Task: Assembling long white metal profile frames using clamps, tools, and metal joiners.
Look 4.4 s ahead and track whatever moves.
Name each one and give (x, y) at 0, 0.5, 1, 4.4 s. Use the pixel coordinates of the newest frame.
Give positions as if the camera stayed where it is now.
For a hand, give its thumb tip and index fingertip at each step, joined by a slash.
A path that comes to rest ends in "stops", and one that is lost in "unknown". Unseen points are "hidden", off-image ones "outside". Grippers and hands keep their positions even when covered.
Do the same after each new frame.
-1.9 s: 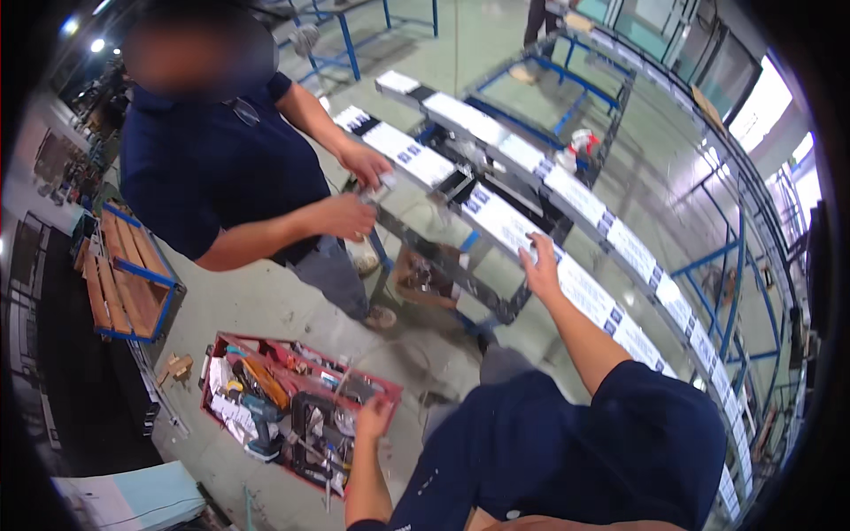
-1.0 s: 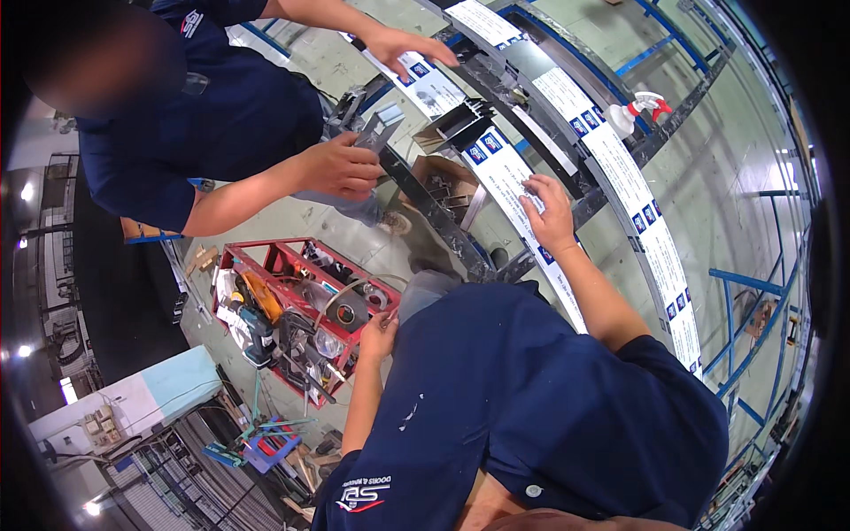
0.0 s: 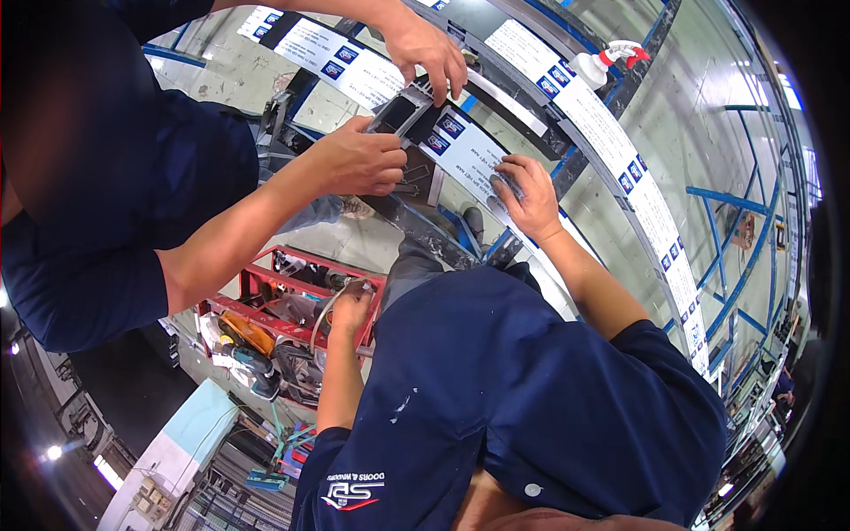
left hand: (370, 291)/(363, 284) (369, 295)/(364, 289) (369, 296)/(363, 290) (372, 307)/(365, 303)

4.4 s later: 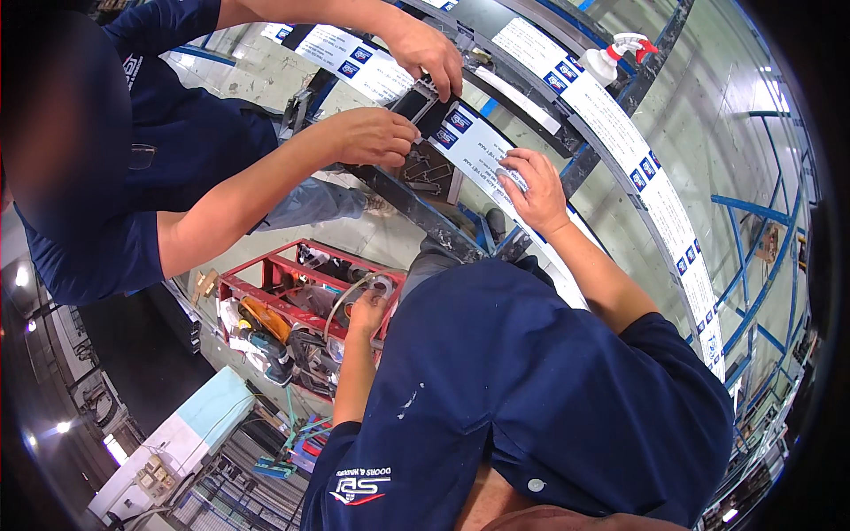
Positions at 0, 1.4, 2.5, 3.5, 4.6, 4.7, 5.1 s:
large grey square plate: hidden hidden hidden hidden (476, 207) (517, 176) (506, 165)
left hand: (386, 297)/(380, 294) (384, 334)/(384, 333) (289, 369)/(288, 365) (298, 350)/(287, 351) (410, 312)/(394, 285) (424, 315)/(404, 297) (395, 375)/(388, 377)

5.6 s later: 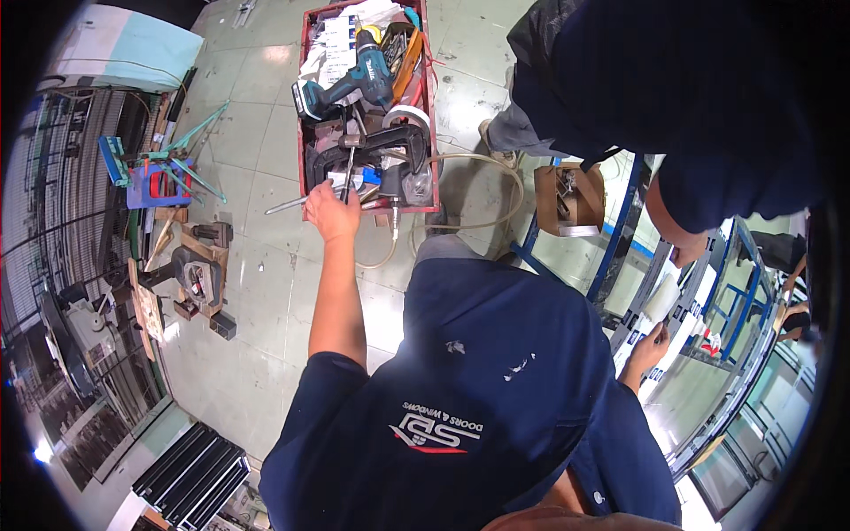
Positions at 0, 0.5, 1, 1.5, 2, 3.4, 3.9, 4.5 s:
black C-clamp: (379, 139) (379, 139) (379, 139) (379, 139) (379, 139) (379, 139) (379, 139) (365, 155)
small grey square plate: hidden hidden hidden hidden hidden (325, 146) (383, 119) (657, 202)
black-handled hammer: (348, 173) (341, 142) (327, 83) (333, 96) (333, 96) (333, 96) (333, 96) hidden
left hand: (353, 194)/(334, 185) (343, 175)/(339, 161) (322, 72)/(329, 81) (333, 142)/(327, 136) (350, 146)/(343, 147) (325, 155)/(319, 152) (382, 127)/(380, 121) (337, 175)/(342, 151)
right hand: (661, 322)/(665, 325) (598, 315)/(603, 313) (589, 317)/(595, 314) (565, 321)/(572, 318) (568, 312)/(570, 308) (560, 302)/(560, 299) (556, 291)/(556, 290) (550, 313)/(551, 313)

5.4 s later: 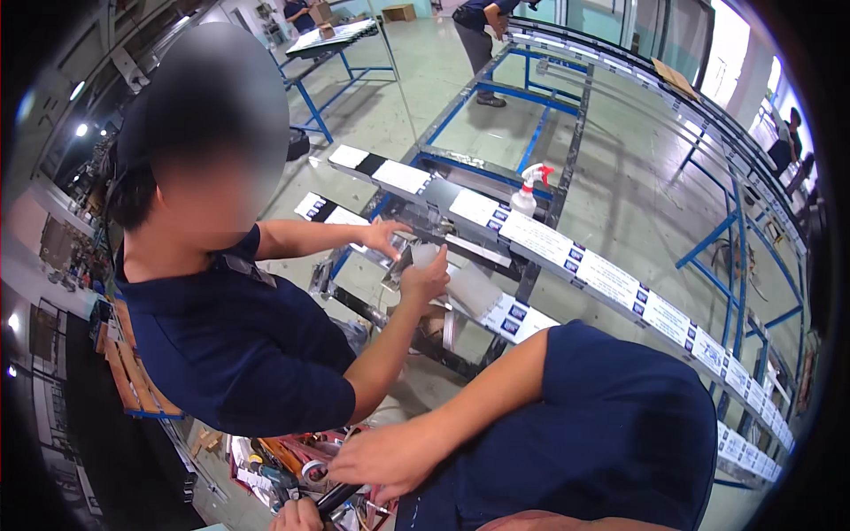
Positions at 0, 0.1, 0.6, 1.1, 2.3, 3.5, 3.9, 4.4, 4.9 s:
black C-clamp: (337, 498) (347, 488) (403, 443) (518, 417) (522, 187) (465, 203) (455, 213) (454, 222) (448, 218)
left hand: (318, 514)/(309, 507) (337, 499)/(328, 484) (463, 526)/(463, 511) (432, 481)/(425, 471) (445, 393)/(438, 379) (439, 176)/(423, 161) (421, 195)/(412, 187) (399, 200)/(391, 197) (407, 190)/(397, 190)
right hand: (382, 499)/(334, 477) (391, 492)/(352, 472) (441, 450)/(435, 437) (523, 442)/(527, 437) (521, 216)/(525, 216) (467, 231)/(470, 227) (459, 239)/(461, 235) (456, 245)/(457, 237) (449, 238)/(451, 236)

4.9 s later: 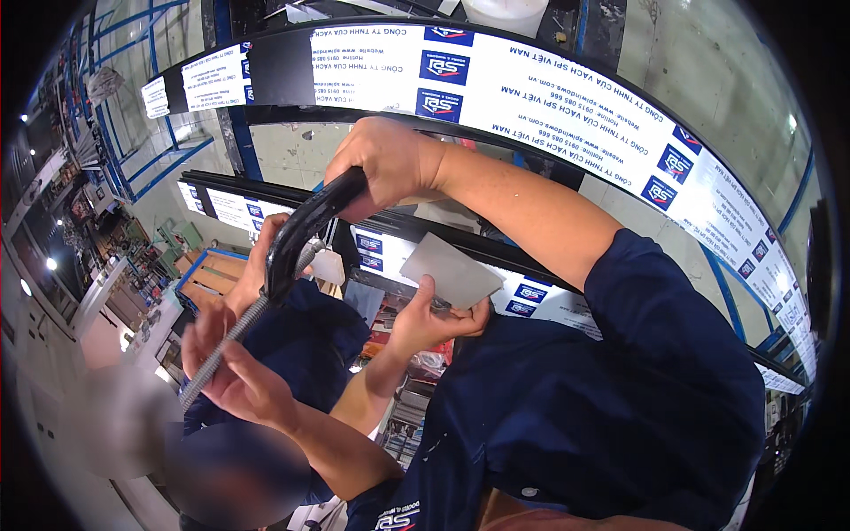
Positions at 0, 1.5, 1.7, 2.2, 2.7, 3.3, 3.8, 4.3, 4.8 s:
black C-clamp: (308, 219) (297, 251) (299, 250) (299, 246) (293, 245) stops
left hand: (210, 345)/(202, 329) (257, 354)/(230, 350) (257, 352)/(234, 347) (244, 372)/(232, 357) (230, 379)/(221, 367) (229, 387)/(216, 363) (234, 379)/(220, 362) (232, 387)/(218, 365) (232, 377)/(215, 361)
right hand: (346, 212)/(346, 199) (337, 230)/(329, 217) (337, 229)/(329, 217) (340, 228)/(327, 215) (326, 253)/(317, 229) (326, 253)/(321, 232) stops

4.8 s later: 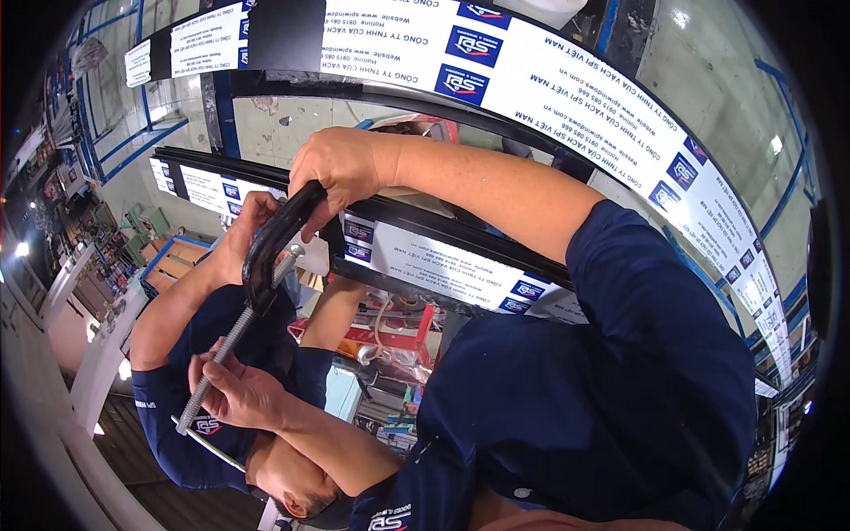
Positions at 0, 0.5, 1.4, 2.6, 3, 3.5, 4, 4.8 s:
black C-clamp: (276, 231) (280, 233) (284, 236) (280, 239) (278, 250) stops
left hand: (205, 374)/(185, 355) (211, 481)/(162, 397) (204, 418)/(191, 372) (182, 391)/(163, 373) (422, 398)/(390, 395) (437, 311)/(430, 298) (439, 291)/(433, 278) (317, 295)/(319, 290)
right hand: (314, 238)/(310, 216) (317, 235)/(310, 215) (315, 238)/(310, 220) (321, 232)/(312, 207) (433, 215)/(418, 159) (487, 247)/(508, 197) (517, 270)/(549, 236) (509, 272)/(544, 237)

